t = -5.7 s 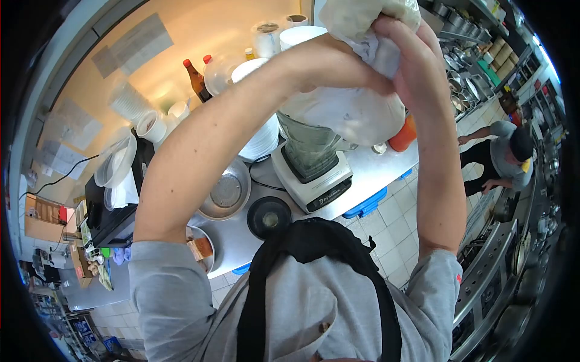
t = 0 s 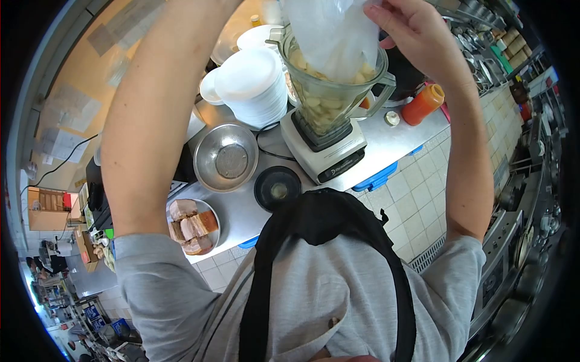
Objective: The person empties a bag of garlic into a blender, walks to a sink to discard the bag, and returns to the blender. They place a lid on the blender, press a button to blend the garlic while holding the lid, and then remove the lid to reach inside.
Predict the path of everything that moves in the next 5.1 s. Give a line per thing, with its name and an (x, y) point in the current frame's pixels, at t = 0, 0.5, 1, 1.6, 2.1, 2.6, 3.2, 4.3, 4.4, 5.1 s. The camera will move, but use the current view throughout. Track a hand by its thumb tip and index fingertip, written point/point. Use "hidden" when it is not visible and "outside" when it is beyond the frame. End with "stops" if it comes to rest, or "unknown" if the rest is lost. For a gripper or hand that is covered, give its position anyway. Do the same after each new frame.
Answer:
translucent white plastic bag: hidden hidden (358, 20) (360, 31) (374, 17) outside (326, 3) outside outside outside

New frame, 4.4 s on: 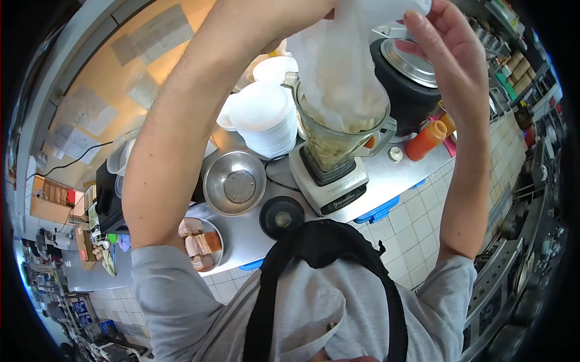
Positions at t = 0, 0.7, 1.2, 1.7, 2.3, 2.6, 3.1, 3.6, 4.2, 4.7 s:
translucent white plastic bag: (343, 56) (349, 50) (358, 58) (345, 58) (338, 55) (345, 49) (347, 54) (344, 52) (338, 56) (349, 49)
left hand: outside (336, 32)/(328, 6) (314, 35)/(323, 23) outside outside (352, 57)/(342, 23) outside outside (340, 28)/(335, 11) (352, 42)/(339, 39)
right hand: (412, 10)/(409, 4) (382, 37)/(378, 34) (415, 33)/(405, 24) (391, 35)/(385, 19) (363, 65)/(366, 59) (370, 35)/(361, 25) (375, 67)/(373, 49) (365, 87)/(367, 72) (375, 64)/(369, 63) (384, 48)/(379, 44)

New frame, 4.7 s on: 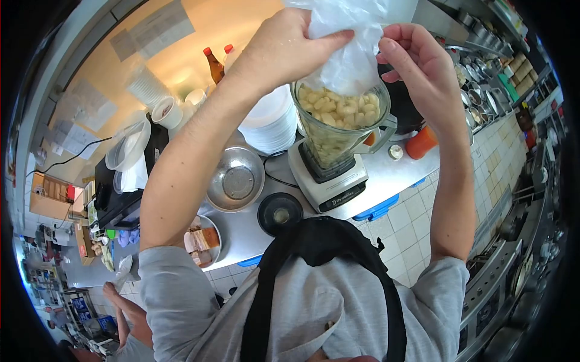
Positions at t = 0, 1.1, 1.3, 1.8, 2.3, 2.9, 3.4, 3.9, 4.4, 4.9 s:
translucent white plastic bag: (349, 43) (353, 22) (388, 31) (468, 112) (453, 228) (469, 290) (475, 291) (516, 243) (518, 239) (531, 189)
left hand: (351, 36)/(339, 33) outside (372, 59)/(364, 39) (347, 123)/(373, 54) (349, 282)/(356, 246) (443, 254)/(453, 234) (410, 245)/(407, 224) (464, 193)/(459, 184) (491, 168)/(487, 165) (467, 166)/(462, 165)
right hand: (385, 43)/(380, 39) (383, 66)/(383, 40) (397, 58)/(381, 35) (477, 130)/(465, 93) (463, 241)/(464, 221) (475, 302)/(475, 290) (477, 300)/(476, 293) (513, 250)/(512, 248) (515, 241)/(515, 242) (530, 195)/(530, 194)

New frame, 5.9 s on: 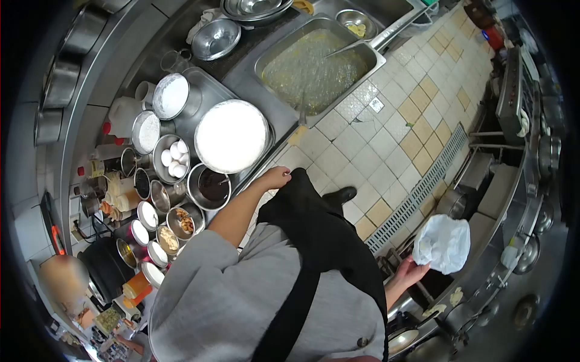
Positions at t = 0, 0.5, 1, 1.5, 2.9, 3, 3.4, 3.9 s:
translucent white plastic bag: (442, 243) (467, 137) (452, 70) (443, 43) (448, 44) (445, 43) (433, 24) (427, 21)
left hand: (289, 177)/(288, 172) (299, 175)/(294, 173) (323, 150)/(320, 152) (332, 143)/(327, 147) (398, 149)/(389, 157) (408, 150)/(399, 155) (445, 143)/(437, 147) (472, 130)/(465, 137)
right hand: (429, 258)/(432, 249) (470, 154)/(468, 147) (463, 81)/(460, 77) (454, 52)/(450, 49) (457, 45)/(453, 44) (453, 43)/(450, 43) (440, 24)/(437, 25) (427, 14)/(427, 13)

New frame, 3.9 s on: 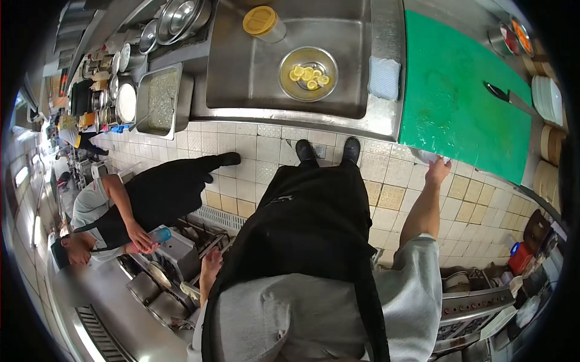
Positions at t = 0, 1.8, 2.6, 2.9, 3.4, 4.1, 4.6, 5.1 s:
left hand: (218, 251)/(217, 245) (272, 181)/(266, 175) (249, 241)/(244, 235) (249, 238)/(248, 235) (215, 238)/(219, 236) (192, 246)/(196, 245) (228, 224)/(233, 224) (192, 236)/(196, 237)
right hand: (440, 153)/(446, 154) (436, 160)/(448, 158) (386, 166)/(386, 161) (361, 154)/(363, 148) (238, 163)/(240, 159) (168, 171)/(171, 170) (157, 174)/(160, 172) (154, 171)/(157, 168)

